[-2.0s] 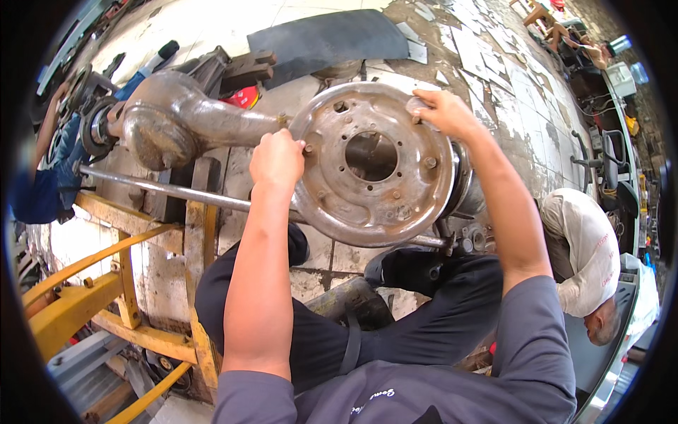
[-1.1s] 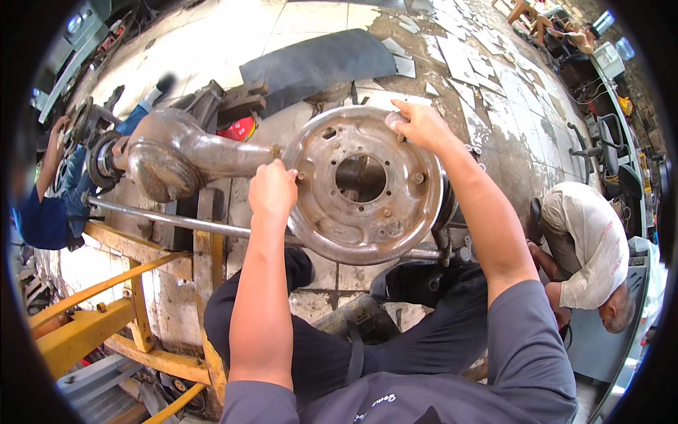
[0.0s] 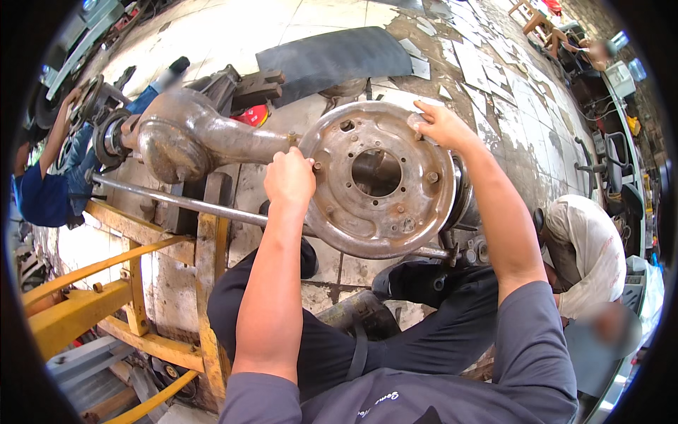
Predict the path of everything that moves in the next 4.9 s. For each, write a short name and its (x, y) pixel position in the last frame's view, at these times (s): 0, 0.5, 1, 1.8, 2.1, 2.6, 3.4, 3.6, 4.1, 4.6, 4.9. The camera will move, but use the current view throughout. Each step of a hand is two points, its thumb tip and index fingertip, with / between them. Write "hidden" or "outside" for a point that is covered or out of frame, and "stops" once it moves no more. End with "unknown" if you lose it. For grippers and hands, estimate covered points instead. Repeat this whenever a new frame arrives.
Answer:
right hand: (416, 129)/(416, 102) (419, 129)/(419, 106) (419, 128)/(418, 108) (418, 127)/(416, 110) (421, 127)/(418, 111) (415, 126)/(413, 109) (419, 128)/(416, 110) (419, 127)/(418, 109) (423, 133)/(417, 113) (429, 126)/(430, 105) (423, 133)/(420, 115)

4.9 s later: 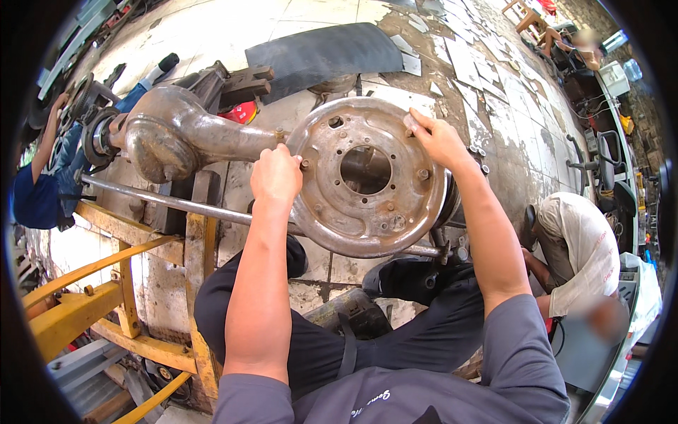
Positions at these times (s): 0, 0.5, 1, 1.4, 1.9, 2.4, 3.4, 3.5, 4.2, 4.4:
small piece of sandpaper: (410, 122) (419, 130) (420, 131) (424, 137) (429, 146) (412, 125) (415, 123) (408, 121) stops
right hand: (415, 129)/(413, 110) (420, 134)/(418, 114) (425, 142)/(427, 121) (426, 146)/(432, 124) (426, 148)/(432, 130) (417, 132)/(418, 114) (415, 128)/(410, 102) (410, 125)/(405, 98) (406, 123)/(397, 82) (406, 124)/(398, 86)

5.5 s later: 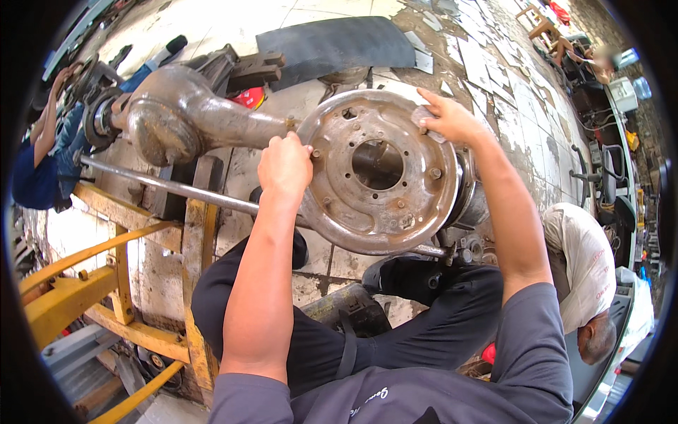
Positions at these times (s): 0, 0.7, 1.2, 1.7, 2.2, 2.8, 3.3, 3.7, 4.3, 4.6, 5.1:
small piece of sandpaper: (424, 119) (430, 118) (420, 116) (430, 118) (425, 117) (422, 118) (435, 122) (433, 122) (436, 120) (434, 124) (437, 138)
right hand: (425, 122)/(419, 85) (428, 123)/(424, 88) (425, 125)/(423, 88) (427, 122)/(425, 86) (428, 123)/(424, 88) (426, 122)/(420, 82) (429, 120)/(426, 84) (424, 123)/(426, 87) (429, 122)/(430, 93) (433, 124)/(438, 109) (435, 142)/(445, 123)

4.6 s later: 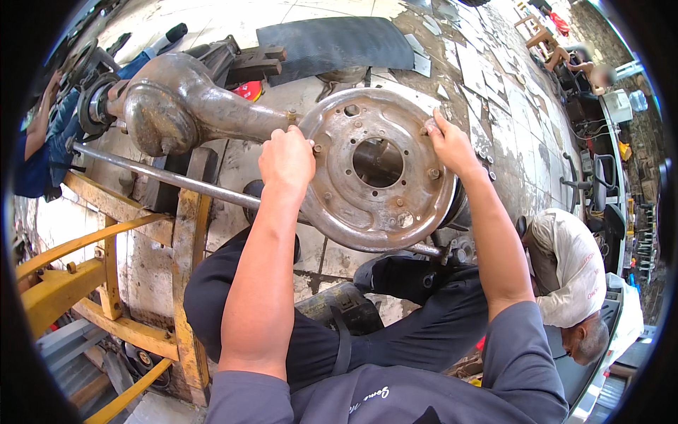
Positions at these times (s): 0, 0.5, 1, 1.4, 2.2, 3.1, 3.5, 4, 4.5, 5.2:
round metal brake backing plate: (377, 169) (377, 168) (373, 164) (363, 162) (351, 151) (356, 154) (372, 160) stops
small piece of sandpaper: (431, 126) (433, 140) hidden hidden hidden hidden hidden hidden (444, 222) hidden
left hand: (309, 143)/(294, 141) (310, 144)/(295, 141) (306, 138)/(289, 138) (301, 137)/(286, 136) (288, 162)/(269, 163) (295, 144)/(276, 144) (315, 151)/(291, 152) (322, 149)/(297, 157) unknown
right hand: (430, 126)/(436, 112) (432, 143)/(442, 125) (432, 144)/(443, 131) unknown

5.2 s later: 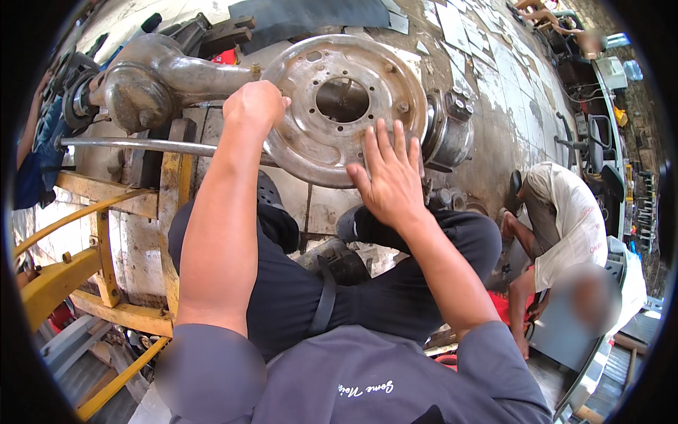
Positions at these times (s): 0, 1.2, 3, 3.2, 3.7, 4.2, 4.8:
small piece of sandpaper: hidden hidden (363, 175) (358, 164) (362, 176) (369, 167) (381, 174)
left hand: (287, 101)/(266, 107) (290, 98)/(268, 106) (281, 107)/(262, 112) (282, 101)/(258, 108) (280, 102)/(260, 107) (278, 103)/(254, 107) (279, 101)/(251, 106)
right hand: (347, 169)/(374, 129) (335, 182)/(363, 137) (290, 207)/(312, 157) (290, 203)/(307, 154) (297, 216)/(310, 166) (302, 203)/(315, 158) (313, 197)/(331, 152)

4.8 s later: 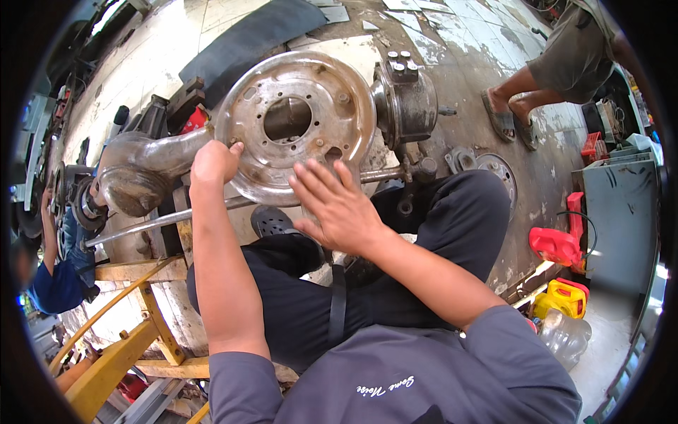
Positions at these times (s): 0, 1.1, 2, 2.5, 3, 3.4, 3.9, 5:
right hand: (294, 219)/(295, 173) (321, 156)/(353, 122) (326, 152)/(361, 125) (351, 134)/(377, 122) (326, 145)/(363, 115) (343, 131)/(371, 108) (322, 154)/(352, 121) (347, 123)/(374, 102)

